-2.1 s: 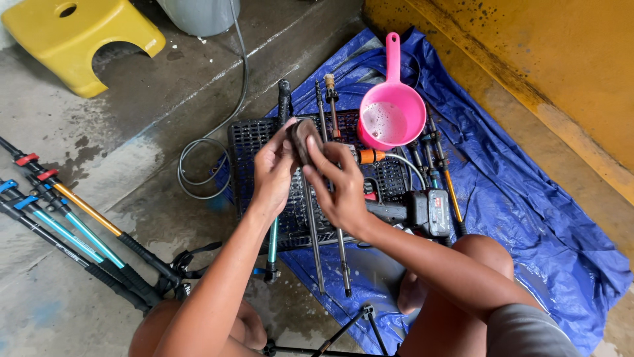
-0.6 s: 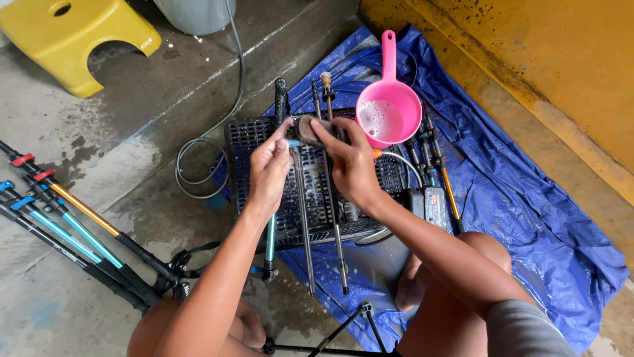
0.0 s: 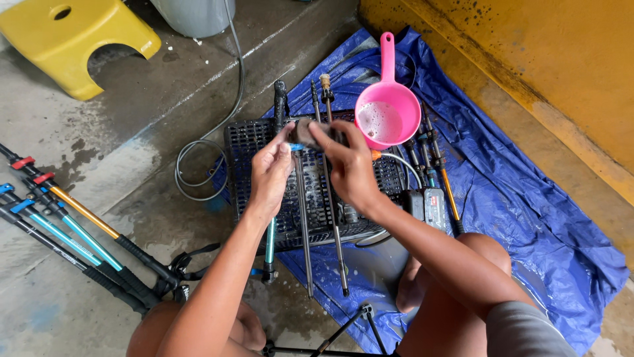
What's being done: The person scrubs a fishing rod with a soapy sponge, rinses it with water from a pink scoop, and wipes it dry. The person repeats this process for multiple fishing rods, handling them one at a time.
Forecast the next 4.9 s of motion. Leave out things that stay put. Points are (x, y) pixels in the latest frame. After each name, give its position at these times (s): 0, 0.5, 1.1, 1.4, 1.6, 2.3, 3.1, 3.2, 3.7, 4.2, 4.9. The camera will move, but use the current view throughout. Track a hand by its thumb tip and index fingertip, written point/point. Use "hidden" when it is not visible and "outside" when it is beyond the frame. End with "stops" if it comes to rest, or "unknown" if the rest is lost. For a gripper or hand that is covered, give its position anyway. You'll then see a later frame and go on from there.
brown scrub brush: (318, 135) (318, 138) (320, 136) (324, 132) (308, 148) (307, 146) (321, 127) (311, 150) (313, 151) (323, 131) (317, 137)
left hand: (289, 144)/(292, 125) (289, 148)/(292, 128) (287, 147)/(290, 128) (287, 144)/(290, 125) (297, 144)/(299, 123) (279, 143)/(286, 130) (291, 145)/(292, 132) (285, 143)/(287, 132) (285, 141)/(289, 133) (300, 153)/(305, 143) (294, 150)/(299, 141)
right hand: (334, 147)/(310, 126) (334, 151)/(310, 129) (336, 150)/(313, 127) (340, 151)/(316, 128) (327, 160)/(303, 140) (302, 169)/(310, 136) (313, 151)/(323, 122) (303, 172)/(312, 145) (306, 171)/(316, 142) (317, 152)/(328, 124) (313, 159)/(320, 130)

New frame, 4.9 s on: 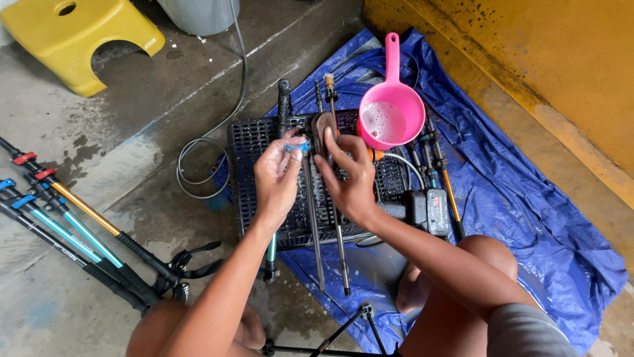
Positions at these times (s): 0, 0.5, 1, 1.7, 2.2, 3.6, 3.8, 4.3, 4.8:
brown scrub brush: (324, 136) (328, 132) (321, 151) (312, 165) (317, 156) (325, 140) (324, 145) (381, 97) (378, 125)
left hand: (300, 149)/(305, 139) (302, 151)/(307, 141) (295, 145)/(299, 136) (288, 143)/(293, 135) (289, 147)/(294, 140) (294, 148)/(299, 140) (293, 144)/(299, 137) (305, 155)/(290, 128) (308, 158)/(310, 125)
right hand: (319, 158)/(327, 128) (323, 155)/(331, 126) (318, 170)/(324, 141) (309, 184)/(312, 159) (312, 175)/(318, 151) (317, 160)/(325, 135) (315, 168)/(324, 142) (376, 111)/(384, 86) (381, 123)/(381, 115)

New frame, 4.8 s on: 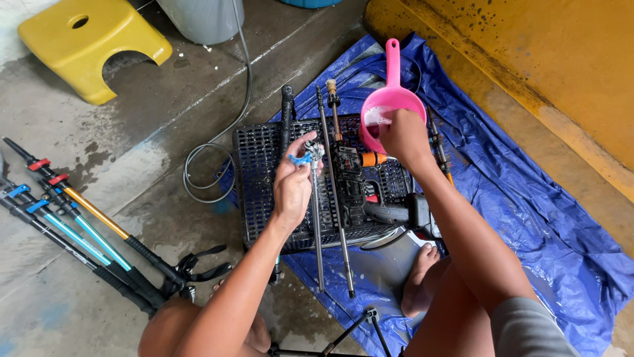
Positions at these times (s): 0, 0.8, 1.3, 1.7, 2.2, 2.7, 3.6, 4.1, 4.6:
brown scrub brush: (378, 129) (313, 139) (321, 135) (329, 128) (315, 139) (325, 131) (317, 140) (317, 137) (329, 130)
left hand: (309, 162)/(312, 130) (331, 164)/(325, 156) (324, 161)/(317, 148) (317, 156)/(311, 143) (324, 162)/(315, 152) (323, 159)/(316, 146) (326, 165)/(322, 152) (322, 162)/(315, 149) (315, 158)/(307, 146)
right hand: (381, 127)/(382, 118) (325, 144)/(309, 133) (339, 137)/(320, 132) (341, 133)/(327, 124) (330, 143)/(312, 137) (337, 136)/(322, 127) (332, 145)/(315, 136) (332, 144)/(315, 135) (343, 135)/(328, 127)

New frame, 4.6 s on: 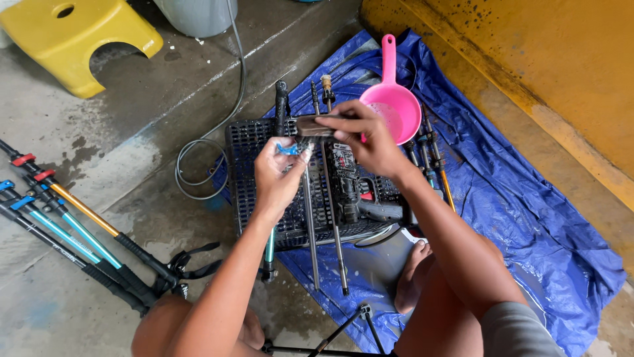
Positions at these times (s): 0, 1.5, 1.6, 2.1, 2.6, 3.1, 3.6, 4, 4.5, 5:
brown scrub brush: (322, 126) (314, 131) (322, 126) (306, 130) (314, 123) (315, 149) (321, 135) (326, 130) (318, 156) (325, 138)
left hand: (308, 154)/(299, 142) (305, 154)/(292, 142) (298, 150)/(285, 138) (307, 156)/(294, 143) (308, 149)/(302, 131) (298, 147)/(293, 130) (303, 154)/(301, 138) (307, 152)/(304, 139) (299, 144)/(297, 135) (308, 148)/(307, 137)
right hand: (336, 131)/(321, 122) (327, 136)/(312, 129) (335, 133)/(322, 124) (314, 143)/(303, 122) (313, 140)/(317, 97) (307, 165)/(311, 127) (311, 153)/(320, 116) (317, 146)/(326, 108) (312, 171)/(316, 139) (318, 161)/(322, 124)

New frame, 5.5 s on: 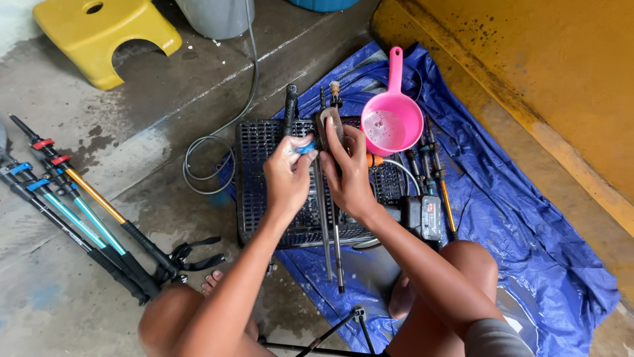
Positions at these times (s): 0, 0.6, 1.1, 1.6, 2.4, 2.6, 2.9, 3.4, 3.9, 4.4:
brown scrub brush: (331, 131) (327, 135) (325, 153) (328, 135) (317, 140) (322, 138) (324, 138) (326, 132) (323, 143) (324, 127)
silver pole section with blue clamp: (323, 210) (314, 212) (311, 220) (310, 220) (317, 208) (312, 214) (310, 212) (319, 206) (310, 210) (323, 213)
left hand: (315, 149)/(312, 139) (307, 149)/(307, 140) (299, 150)/(300, 143) (307, 154)/(310, 148) (294, 139)/(294, 135) (301, 147)/(304, 141) (306, 147)/(308, 141) (303, 144)/(302, 134) (304, 149)/(306, 141) (307, 153)/(308, 146)
right hand: (326, 150)/(331, 116) (318, 161)/(323, 128) (316, 173)/(319, 142) (322, 159)/(325, 129) (314, 163)/(313, 133) (316, 160)/(317, 130) (319, 161)/(321, 130) (319, 158)/(322, 127) (317, 166)/(318, 136) (322, 151)/(321, 120)

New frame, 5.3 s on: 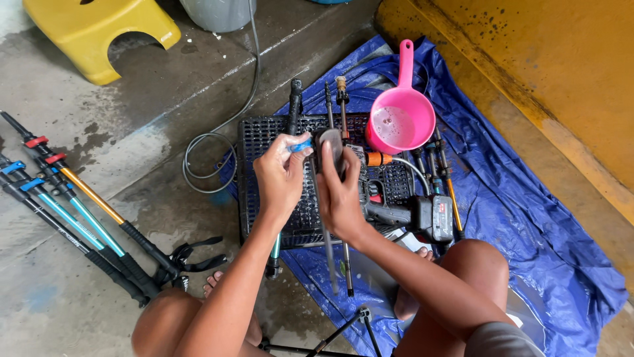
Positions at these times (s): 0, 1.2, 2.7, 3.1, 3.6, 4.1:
brown scrub brush: (330, 152) (333, 132) (336, 138) (340, 133) (338, 138) (346, 130)
left hand: (307, 144)/(308, 138) (310, 146)/(312, 123) (325, 158)/(323, 135) (325, 158)/(324, 140) (322, 157)/(320, 141) (329, 160)/(330, 145)
right hand: (322, 175)/(324, 145) (325, 152)/(338, 113) (339, 142)/(349, 120) (342, 138)/(351, 117) (340, 142)/(351, 117) (348, 135)/(358, 113)

